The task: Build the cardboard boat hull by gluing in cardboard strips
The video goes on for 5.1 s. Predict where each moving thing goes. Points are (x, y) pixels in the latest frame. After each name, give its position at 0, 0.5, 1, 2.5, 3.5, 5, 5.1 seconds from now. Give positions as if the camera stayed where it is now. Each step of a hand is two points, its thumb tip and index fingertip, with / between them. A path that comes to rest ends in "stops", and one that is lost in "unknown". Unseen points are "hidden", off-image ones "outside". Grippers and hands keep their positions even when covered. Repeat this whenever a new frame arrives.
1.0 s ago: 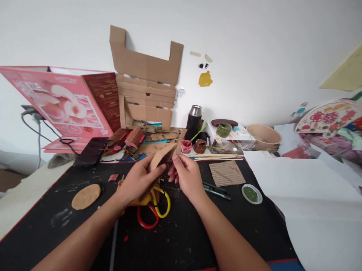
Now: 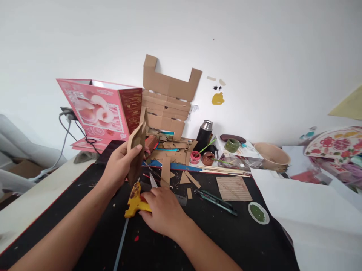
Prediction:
cardboard boat hull: (136, 152) (123, 152) (148, 167) (159, 175) stops
yellow hot glue gun: (136, 202) (153, 180) (191, 160) (183, 167) (188, 167) stops
left hand: (144, 145)/(143, 149) (131, 143)/(132, 145) (157, 159)/(156, 160) (167, 169)/(166, 163) (172, 169)/(167, 163) stops
right hand: (138, 214)/(142, 199) (158, 186)/(158, 178) (194, 160)/(184, 165) (177, 168)/(174, 179) (178, 169)/(177, 179) (179, 168)/(181, 182) (180, 168)/(181, 182)

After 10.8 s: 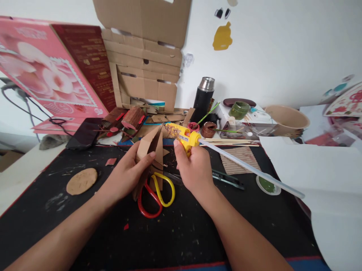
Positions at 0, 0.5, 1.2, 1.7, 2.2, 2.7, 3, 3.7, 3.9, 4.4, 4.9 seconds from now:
cardboard boat hull: (148, 157) (147, 157) (144, 155) (145, 155) (141, 152) (99, 135) (100, 134) (145, 124) (157, 136) (164, 171) (163, 168)
yellow hot glue gun: (184, 137) (184, 137) (175, 141) (176, 141) (173, 143) (147, 170) (141, 179) (130, 193) stops
left hand: (158, 149)/(155, 139) (159, 149)/(155, 141) (157, 147)/(155, 139) (158, 149)/(155, 141) (153, 144)/(148, 135) (109, 120)/(106, 122) (107, 119)/(109, 120) (151, 96)/(157, 107) (165, 112)/(167, 111) (177, 140)/(183, 135) (171, 137)/(171, 136)
right hand: (175, 141)/(174, 155) (176, 140)/(176, 156) (167, 148)/(170, 161) (168, 146)/(170, 157) (166, 149)/(169, 160) (150, 175)/(154, 172) (147, 184)/(150, 178) (157, 156)/(156, 160) (181, 132)/(176, 142) (184, 131)/(182, 138) (176, 140)/(177, 141)

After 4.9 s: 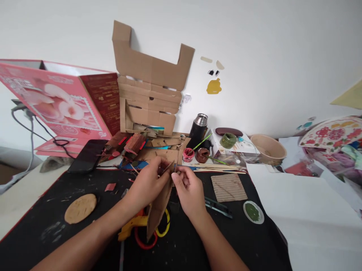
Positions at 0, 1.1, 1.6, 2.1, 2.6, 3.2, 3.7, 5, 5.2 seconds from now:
cardboard boat hull: (161, 199) (163, 207) (161, 207) (160, 210) (160, 211) (159, 213) (158, 213) (158, 209) (157, 209)
left hand: (169, 169)/(169, 168) (170, 171)/(170, 173) (170, 173)/(171, 175) (171, 172)/(172, 174) (170, 173)/(172, 174) (172, 172)/(172, 174) (170, 173)/(171, 175) (167, 172)/(167, 174) (167, 173)/(167, 175)

